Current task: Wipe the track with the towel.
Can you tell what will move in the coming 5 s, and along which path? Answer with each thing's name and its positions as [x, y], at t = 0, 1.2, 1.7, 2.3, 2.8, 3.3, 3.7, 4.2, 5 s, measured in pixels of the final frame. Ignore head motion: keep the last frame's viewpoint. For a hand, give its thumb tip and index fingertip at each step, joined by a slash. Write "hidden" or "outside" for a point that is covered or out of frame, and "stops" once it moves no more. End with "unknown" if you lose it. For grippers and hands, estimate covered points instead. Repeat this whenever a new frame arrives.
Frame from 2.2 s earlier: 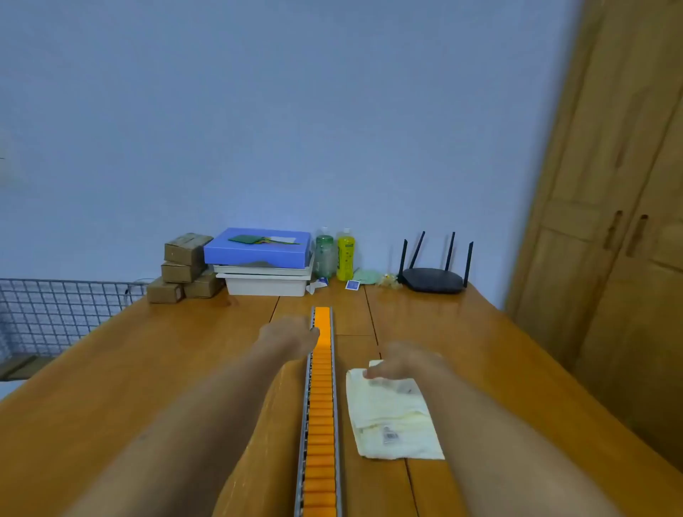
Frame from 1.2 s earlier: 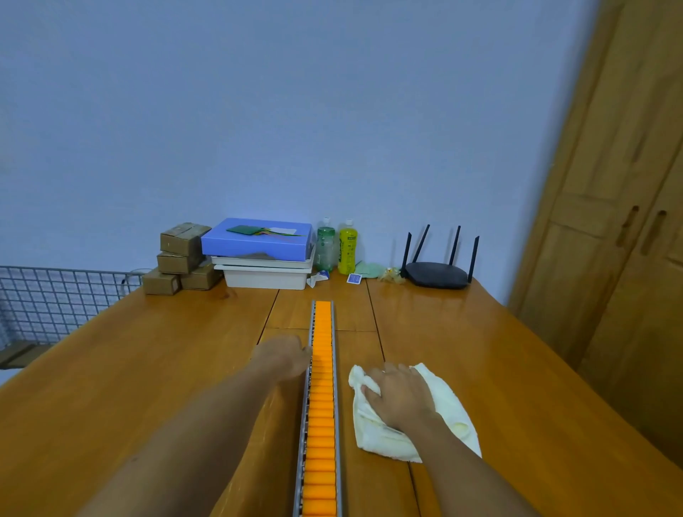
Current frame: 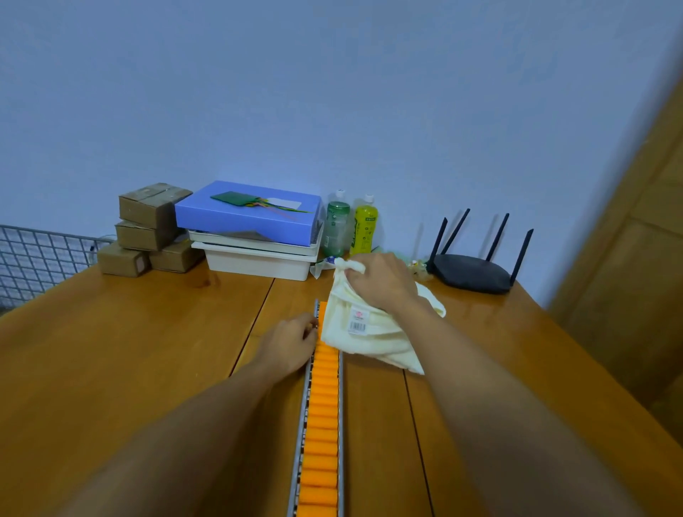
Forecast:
white towel: [376, 320] [351, 338] [359, 341] [348, 363] [380, 381] [338, 419] [351, 430] [387, 449] outside
left hand: [316, 327]/[318, 321] [313, 333]/[313, 334] [311, 332]/[314, 326] [313, 339]/[315, 331] [314, 330]/[314, 324] [302, 366]/[292, 377] [304, 381]/[298, 392] [305, 402]/[302, 404] [298, 444]/[296, 450]
right hand: [352, 270]/[346, 271] [333, 301]/[338, 294] [349, 286]/[364, 280] [329, 328]/[330, 314] [365, 339]/[362, 325] [307, 356]/[316, 329] [322, 378]/[330, 356] [354, 378]/[362, 361] [335, 448]/[340, 415]

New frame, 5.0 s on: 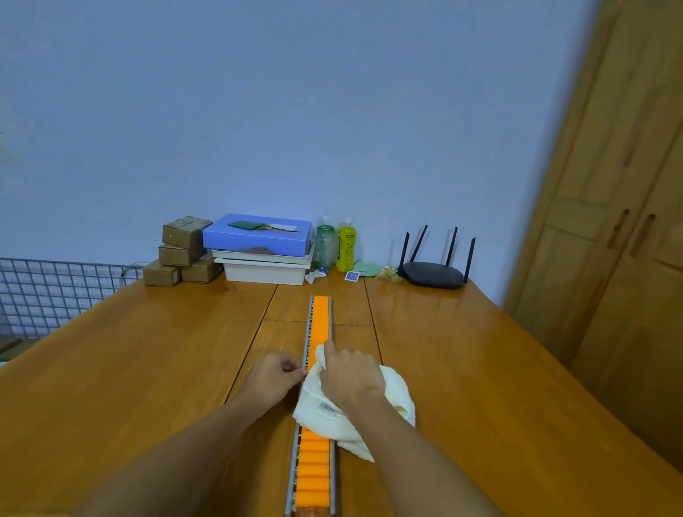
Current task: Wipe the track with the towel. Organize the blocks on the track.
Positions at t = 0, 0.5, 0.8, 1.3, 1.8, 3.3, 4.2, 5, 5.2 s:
white towel: [353, 404] [355, 410] [343, 440] [374, 463] [338, 485] [436, 440] [408, 406] [395, 400] [395, 400]
left hand: [304, 369]/[303, 373] [307, 381]/[304, 386] [301, 401]/[300, 410] [301, 405]/[300, 396] [296, 433]/[291, 445] [288, 428]/[300, 413] [293, 379]/[300, 378] [304, 336]/[306, 329] [309, 325]/[310, 316]
right hand: [327, 364]/[330, 347] [323, 355]/[331, 339] [306, 390]/[313, 364] [347, 415]/[345, 396] [304, 410]/[319, 383] [405, 367]/[420, 357] [357, 395]/[376, 359] [344, 318]/[354, 319] [333, 309]/[343, 309]

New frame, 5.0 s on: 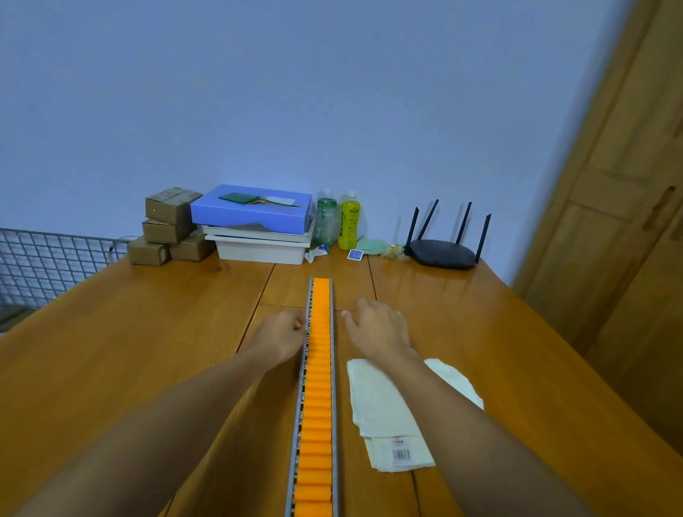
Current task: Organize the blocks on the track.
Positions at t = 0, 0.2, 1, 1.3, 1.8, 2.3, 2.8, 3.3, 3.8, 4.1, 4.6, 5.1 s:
left hand: [302, 326]/[304, 318] [308, 314]/[309, 303] [310, 300]/[315, 289] [309, 301]/[313, 289] [310, 303]/[310, 296] [307, 314]/[309, 310] [308, 323]/[308, 318] [307, 334]/[306, 329] [306, 348]/[305, 343] [305, 357]/[304, 351] [304, 377]/[302, 370] [302, 401]/[302, 391]
right hand: [347, 308]/[358, 309] [334, 297]/[345, 296] [314, 278]/[323, 271] [315, 276]/[322, 275] [318, 287]/[323, 286] [318, 298]/[325, 297] [318, 308]/[325, 304] [317, 321]/[329, 319] [318, 337]/[330, 333] [319, 345]/[329, 339] [318, 365]/[330, 353] [317, 387]/[331, 369]

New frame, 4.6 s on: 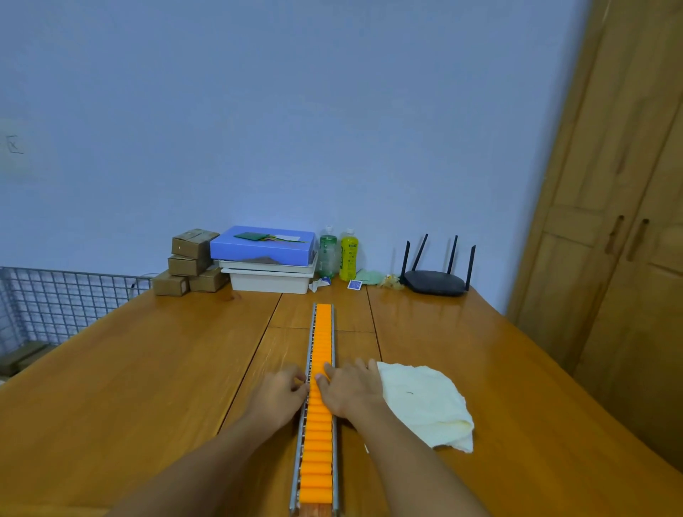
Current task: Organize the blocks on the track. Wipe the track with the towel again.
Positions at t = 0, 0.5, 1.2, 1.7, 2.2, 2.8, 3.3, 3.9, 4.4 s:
left hand: [308, 382]/[307, 376] [306, 399]/[307, 392] [306, 435]/[310, 426] [302, 468]/[319, 443] outside/[322, 482] outside/[293, 504] [282, 466]/[290, 465] [296, 400]/[299, 412] [298, 385]/[301, 391]
right hand: [321, 370]/[331, 364] [319, 386]/[332, 376] [319, 424]/[332, 410] [322, 449]/[333, 433] [323, 486]/[336, 463] [330, 509]/[340, 480] [368, 438]/[380, 410] [362, 419]/[383, 375] [372, 391]/[383, 371]

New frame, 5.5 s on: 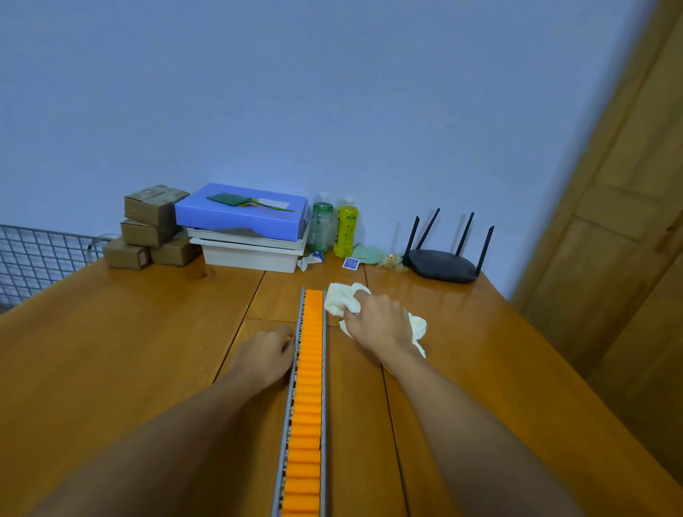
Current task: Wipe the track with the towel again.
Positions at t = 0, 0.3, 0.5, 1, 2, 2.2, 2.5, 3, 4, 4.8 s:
white towel: [374, 319] [351, 290] [334, 291] [330, 304] [320, 311] [324, 313] [333, 317] [365, 325] [375, 348] [357, 384]
left hand: [296, 339]/[297, 331] [303, 321]/[303, 313] [299, 320]/[305, 316] [299, 320]/[303, 314] [292, 327]/[285, 345] [292, 325]/[285, 346] [295, 323]/[285, 346] [297, 324]/[300, 340] [295, 365]/[295, 361] [292, 400]/[290, 407]
right hand: [351, 306]/[358, 301] [330, 279]/[336, 276] [310, 284]/[313, 278] [309, 295]/[310, 290] [290, 305]/[296, 301] [296, 308]/[300, 303] [309, 312]/[314, 308] [342, 311]/[345, 306] [346, 333]/[352, 331] [324, 374]/[329, 369]

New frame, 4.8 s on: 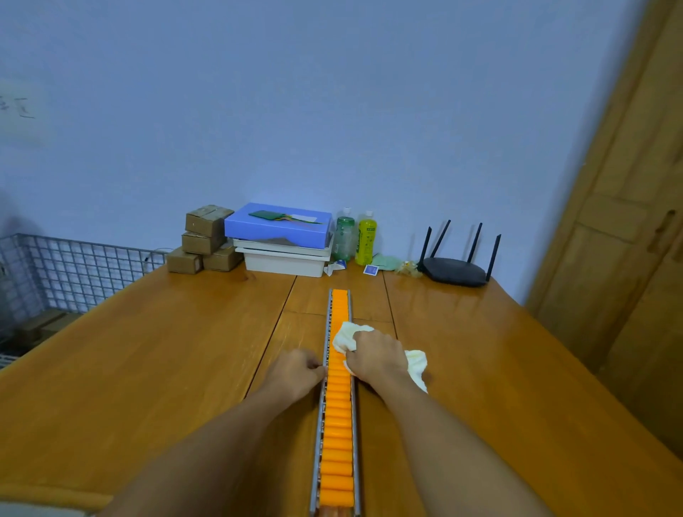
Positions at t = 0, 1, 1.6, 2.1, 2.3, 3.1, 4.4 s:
white towel: [379, 356] [374, 377] [393, 375] [372, 412] [394, 424] [379, 473] [413, 512]
left hand: [328, 366]/[326, 372] [323, 383]/[321, 400] [321, 399]/[321, 392] [321, 422]/[319, 436] [321, 427]/[317, 443] [311, 469]/[304, 512] [314, 476]/[311, 507]
right hand: [352, 347]/[356, 345] [339, 369]/[348, 366] [353, 362]/[363, 360] [329, 405]/[341, 399] [351, 414]/[362, 408] [332, 464]/[348, 454] [360, 497]/[376, 477]

